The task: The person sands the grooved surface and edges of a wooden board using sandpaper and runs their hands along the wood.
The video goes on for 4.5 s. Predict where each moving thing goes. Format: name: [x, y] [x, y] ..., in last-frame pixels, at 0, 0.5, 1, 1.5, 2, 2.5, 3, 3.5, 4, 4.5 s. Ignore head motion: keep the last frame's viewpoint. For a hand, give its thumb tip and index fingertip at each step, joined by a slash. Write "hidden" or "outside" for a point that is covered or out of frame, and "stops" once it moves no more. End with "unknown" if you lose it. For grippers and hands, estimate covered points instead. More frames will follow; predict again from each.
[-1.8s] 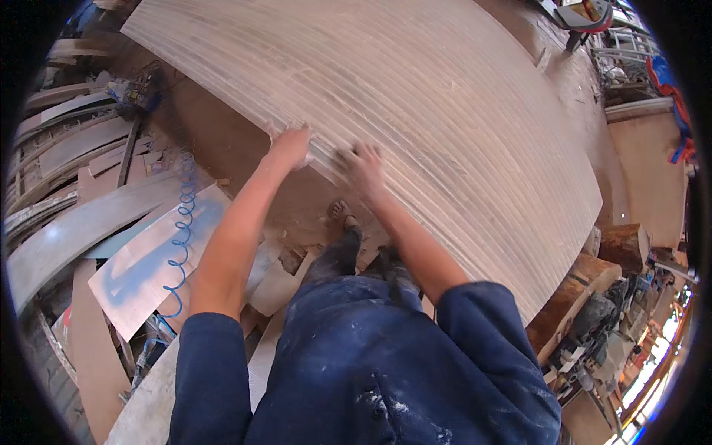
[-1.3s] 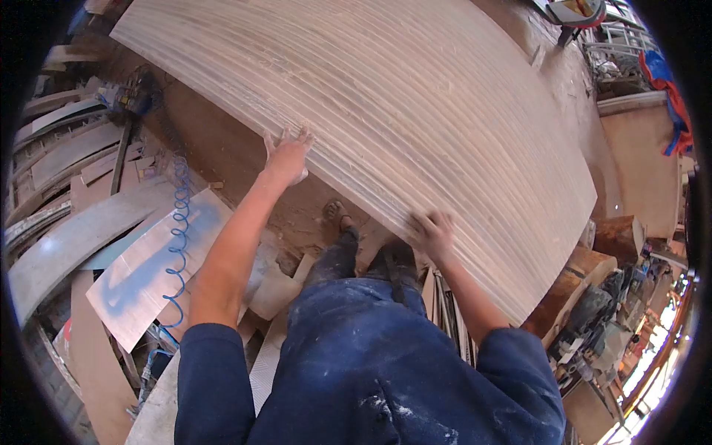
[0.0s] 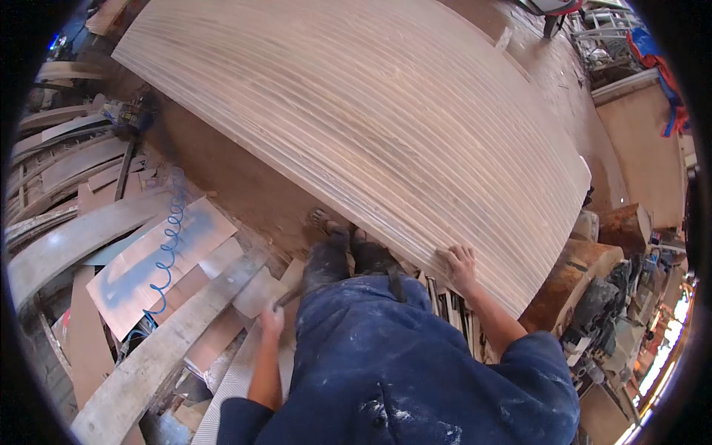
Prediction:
small folded piece of sandpaper: [443, 259] [364, 196] [347, 189] [215, 99] [242, 117] [289, 146] [461, 268] [420, 222] [388, 215] [419, 250]
left hand: [279, 307]/[274, 294] [262, 301]/[260, 294] [277, 310]/[281, 309] [209, 269]/[211, 267] [212, 264]/[215, 261] [236, 193]/[229, 180] [308, 168]/[287, 142] [414, 221]/[403, 201] [381, 201]/[376, 207] [418, 229]/[415, 231]
right hand: [437, 258]/[434, 247] [362, 199]/[360, 190] [348, 193]/[340, 184] [221, 103]/[218, 101] [243, 120]/[241, 114] [289, 149]/[283, 142] [465, 251]/[462, 250] [419, 222]/[420, 218] [393, 201]/[393, 197] [408, 247]/[410, 231]

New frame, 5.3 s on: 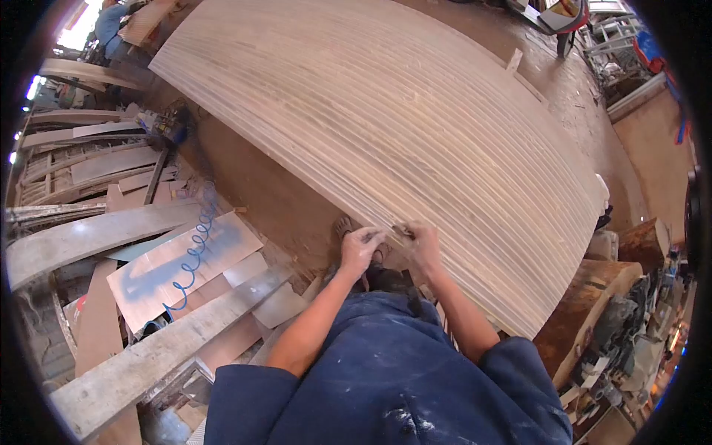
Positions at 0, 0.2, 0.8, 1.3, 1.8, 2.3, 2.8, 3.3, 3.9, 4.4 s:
small folded piece of sandpaper: [402, 230] [417, 226] [415, 232] [386, 209] [311, 156] [255, 118] [208, 87] [182, 71] [160, 57] [155, 55]
left hand: [377, 237]/[377, 230] [333, 256]/[326, 246] [305, 303]/[304, 299] [287, 290]/[288, 288] [246, 276]/[248, 276] [236, 277]/[240, 279] [214, 252]/[219, 257] [192, 220]/[196, 226] [159, 186]/[164, 193] [149, 182]/[153, 189]
right hand: [404, 231]/[404, 224] [414, 227]/[413, 222] [409, 232]/[410, 228] [382, 211]/[381, 204] [307, 158]/[306, 154] [250, 119]/[254, 118] [203, 89]/[209, 87] [179, 73]/[182, 72] [158, 60]/[160, 58] [153, 58]/[156, 56]

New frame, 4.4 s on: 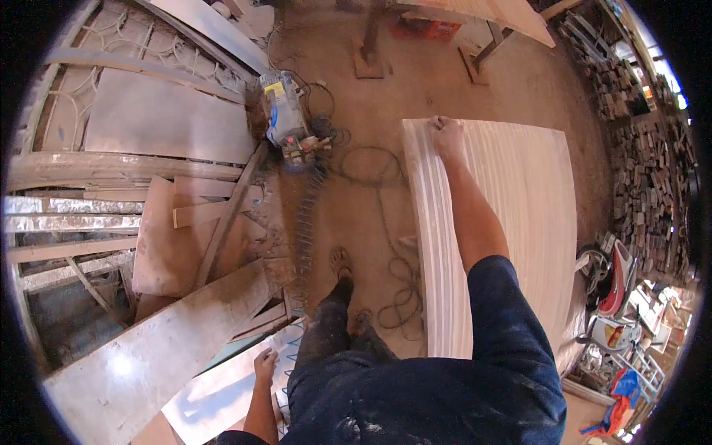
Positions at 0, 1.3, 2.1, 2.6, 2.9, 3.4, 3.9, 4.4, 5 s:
small folded piece of sandpaper: [437, 122] [450, 392] outside outside outside outside [440, 441] outside outside
left hand: [277, 353]/[272, 349] [308, 419]/[305, 413] [326, 444]/[324, 437] outside outside outside [432, 435]/[440, 426] stops
right hand: [431, 123]/[435, 124] [449, 393]/[449, 391] outside outside outside outside [435, 444]/[437, 442] outside outside

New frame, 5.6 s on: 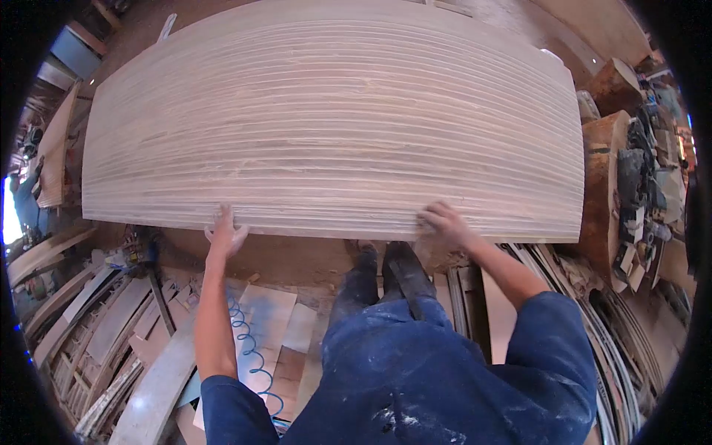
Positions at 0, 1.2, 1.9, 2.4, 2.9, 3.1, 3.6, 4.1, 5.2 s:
small folded piece of sandpaper: [424, 222] [303, 213] [543, 228] [476, 223] [528, 224] [458, 221] [523, 224] [484, 220] [492, 226]
left hand: [248, 229]/[227, 205] [248, 230]/[235, 205] [517, 244]/[503, 222] [458, 242]/[451, 222] [440, 235]/[426, 214] [432, 238]/[419, 218] [423, 237]/[409, 214] [435, 263]/[423, 246] [500, 226]/[493, 222]
right hand: [417, 231]/[412, 215] [307, 217]/[302, 211] [540, 228]/[537, 223] [477, 229]/[473, 219] [525, 231]/[519, 221] [464, 227]/[454, 217] [513, 230]/[512, 220] [487, 227]/[483, 220] [515, 284]/[523, 270]

